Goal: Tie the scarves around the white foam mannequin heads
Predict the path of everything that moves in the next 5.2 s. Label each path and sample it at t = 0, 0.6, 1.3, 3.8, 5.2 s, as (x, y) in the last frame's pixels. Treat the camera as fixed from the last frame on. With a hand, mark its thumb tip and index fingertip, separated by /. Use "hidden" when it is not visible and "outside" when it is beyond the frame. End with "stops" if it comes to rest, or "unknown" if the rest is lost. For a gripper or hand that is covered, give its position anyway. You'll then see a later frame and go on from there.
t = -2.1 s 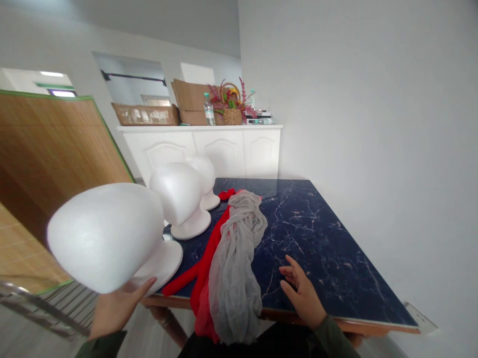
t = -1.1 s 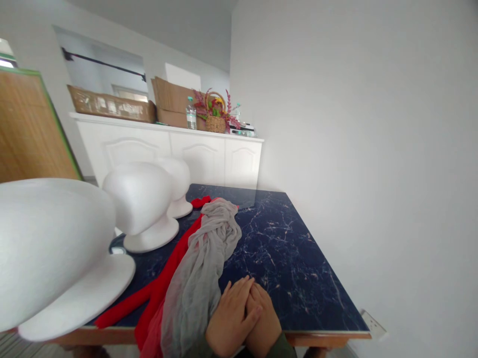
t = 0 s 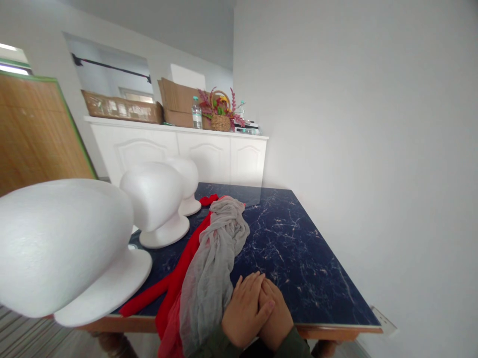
white foam mannequin head: (73, 252) (73, 252) (73, 252) (288, 221) (279, 231)
gray sheer scarf: (213, 263) (213, 263) (213, 263) (213, 263) (225, 266)
left hand: (266, 303)/(265, 277) (265, 302)/(265, 277) (266, 303)/(266, 277) (284, 267)/(278, 232) (235, 301)/(239, 292)
right hand: (253, 302)/(247, 280) (253, 300)/(247, 280) (252, 301)/(247, 281) (279, 249)/(290, 228) (230, 246)/(221, 264)

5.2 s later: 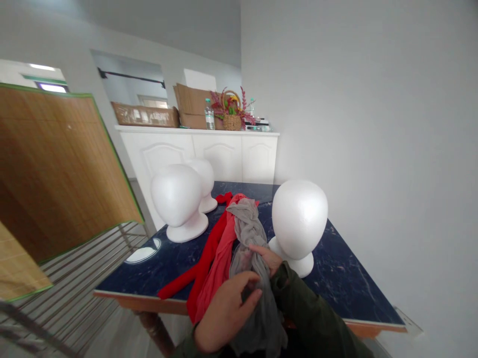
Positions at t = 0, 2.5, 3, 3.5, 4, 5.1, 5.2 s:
gray sheer scarf: (249, 257) (275, 259) (303, 255) (335, 250) (326, 263) (303, 268) (303, 267)
right hand: (249, 240)/(241, 256) (400, 218)/(395, 222) unknown

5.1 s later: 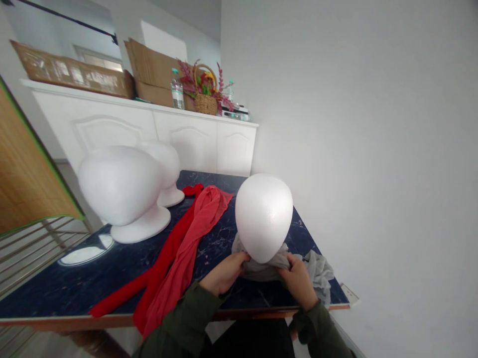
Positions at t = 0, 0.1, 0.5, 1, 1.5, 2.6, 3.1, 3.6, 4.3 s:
white foam mannequin head: (264, 222) (264, 222) (264, 222) (264, 222) (264, 222) (264, 222) (264, 222) (277, 220) (285, 181)
gray sheer scarf: (269, 267) (269, 267) (259, 269) (245, 271) (222, 281) (220, 301) (250, 301) (260, 289) (290, 225)
right hand: (277, 264)/(274, 263) (280, 262)/(280, 264) (286, 262)/(282, 262) (283, 260)/(279, 260) (278, 264)/(274, 268) (274, 264)/(273, 266) (271, 273)/(267, 261) (264, 266)/(272, 240) (284, 205)/(288, 197)

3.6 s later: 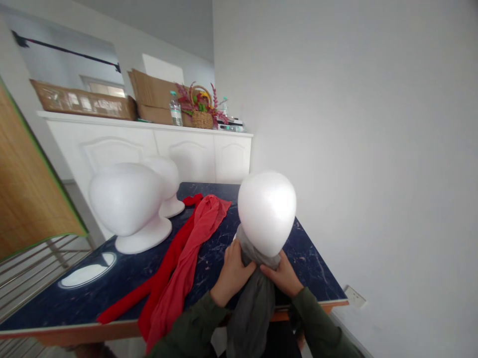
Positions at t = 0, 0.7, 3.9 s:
white foam mannequin head: (266, 218) (279, 184) (279, 185)
white foam mannequin head: (130, 205) (130, 205) (161, 199)
gray sheer scarf: (255, 283) (287, 226) (284, 212)
left hand: (253, 260)/(247, 238) (273, 218)/(269, 203) (199, 249)/(190, 238)
right hand: (262, 266)/(269, 241) (280, 208)/(284, 201) (257, 254)/(262, 237)

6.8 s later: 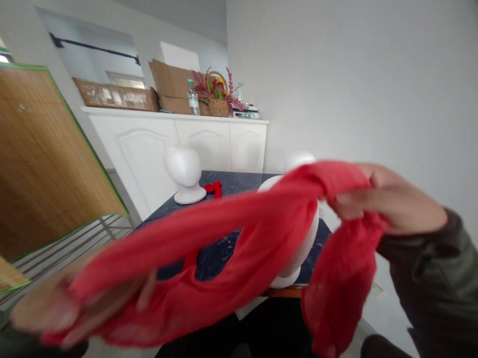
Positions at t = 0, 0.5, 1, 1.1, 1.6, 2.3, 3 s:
coral pink scarf: (269, 219) (270, 150) (250, 266) (255, 274) (263, 279) (261, 279) (260, 278)

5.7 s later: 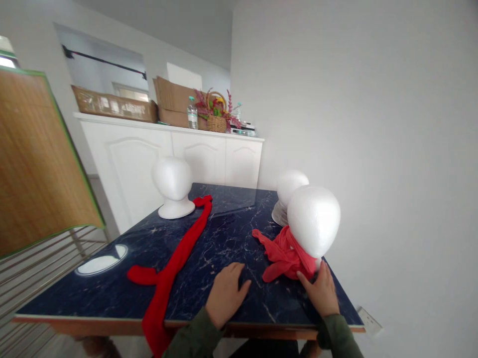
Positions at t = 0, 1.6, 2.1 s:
bright red narrow scarf: (178, 257) (239, 254) (241, 241)
right hand: (302, 273)/(322, 263) (239, 240)/(238, 239) (238, 241)/(234, 244)

